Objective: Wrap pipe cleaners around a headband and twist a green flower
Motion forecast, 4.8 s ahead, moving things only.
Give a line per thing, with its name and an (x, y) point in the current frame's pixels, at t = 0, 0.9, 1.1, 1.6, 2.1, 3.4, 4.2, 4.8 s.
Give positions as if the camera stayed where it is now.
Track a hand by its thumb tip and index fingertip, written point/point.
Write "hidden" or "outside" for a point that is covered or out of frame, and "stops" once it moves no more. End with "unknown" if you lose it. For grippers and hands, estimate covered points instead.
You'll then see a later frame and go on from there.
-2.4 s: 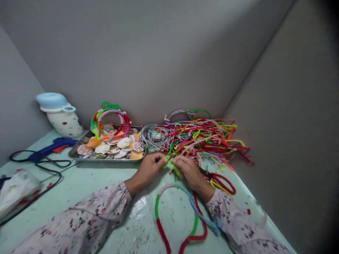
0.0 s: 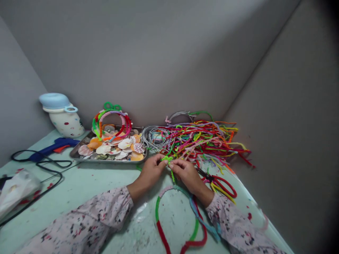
right hand: (170, 165)/(169, 169) (174, 162)/(173, 163) (174, 162)/(173, 162) (174, 163)/(174, 164) (176, 162)/(174, 157) (175, 167)/(169, 166) stops

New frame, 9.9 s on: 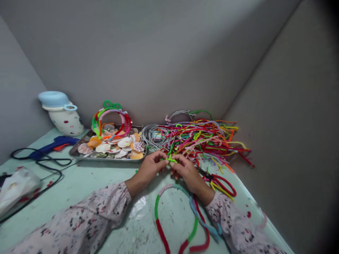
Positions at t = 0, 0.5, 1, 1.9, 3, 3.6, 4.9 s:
lime green pipe cleaner flower: (171, 161) (172, 161) (173, 159) (169, 158) (173, 168) (172, 164) (175, 156)
left hand: (170, 161)/(168, 160) (168, 162)/(170, 161) (169, 161)/(168, 161) (170, 160)/(169, 160) (174, 167)/(174, 170) (172, 166)/(172, 167) (170, 160)/(169, 152)
right hand: (171, 163)/(170, 161) (172, 161)/(171, 165) (174, 159)/(174, 161) (174, 159)/(172, 160) (174, 162)/(171, 161) (175, 160)/(172, 156) (178, 157)/(178, 156)

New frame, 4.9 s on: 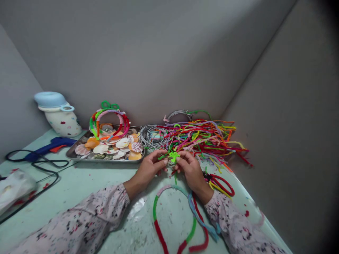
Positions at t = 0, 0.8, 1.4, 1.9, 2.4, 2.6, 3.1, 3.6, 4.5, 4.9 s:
lime green pipe cleaner flower: (174, 157) (173, 157) (172, 159) (172, 164) (171, 164) (170, 162) (169, 159) (167, 161) stops
left hand: (169, 161)/(168, 153) (169, 160)/(168, 154) (171, 162)/(171, 158) (171, 164)/(171, 164) (169, 161)/(168, 163) (169, 160)/(167, 162) (173, 165)/(170, 161) (171, 166)/(168, 163) stops
right hand: (177, 157)/(177, 157) (177, 158)/(177, 157) (173, 161)/(173, 161) (175, 159)/(173, 164) (171, 163)/(167, 162) (170, 163)/(167, 167) (171, 164)/(168, 164) (172, 167)/(169, 170) (172, 166)/(169, 164) (172, 163)/(170, 160)

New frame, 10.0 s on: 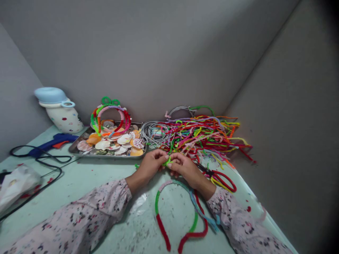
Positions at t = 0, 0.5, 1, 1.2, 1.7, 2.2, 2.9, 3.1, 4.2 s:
right hand: (169, 165)/(168, 161) (171, 160)/(173, 157) (174, 162)/(174, 161) (175, 157)/(177, 156) (174, 156)/(175, 153) (170, 162)/(169, 162) (170, 162)/(169, 162) (169, 163)/(168, 163) (170, 159)/(169, 161)

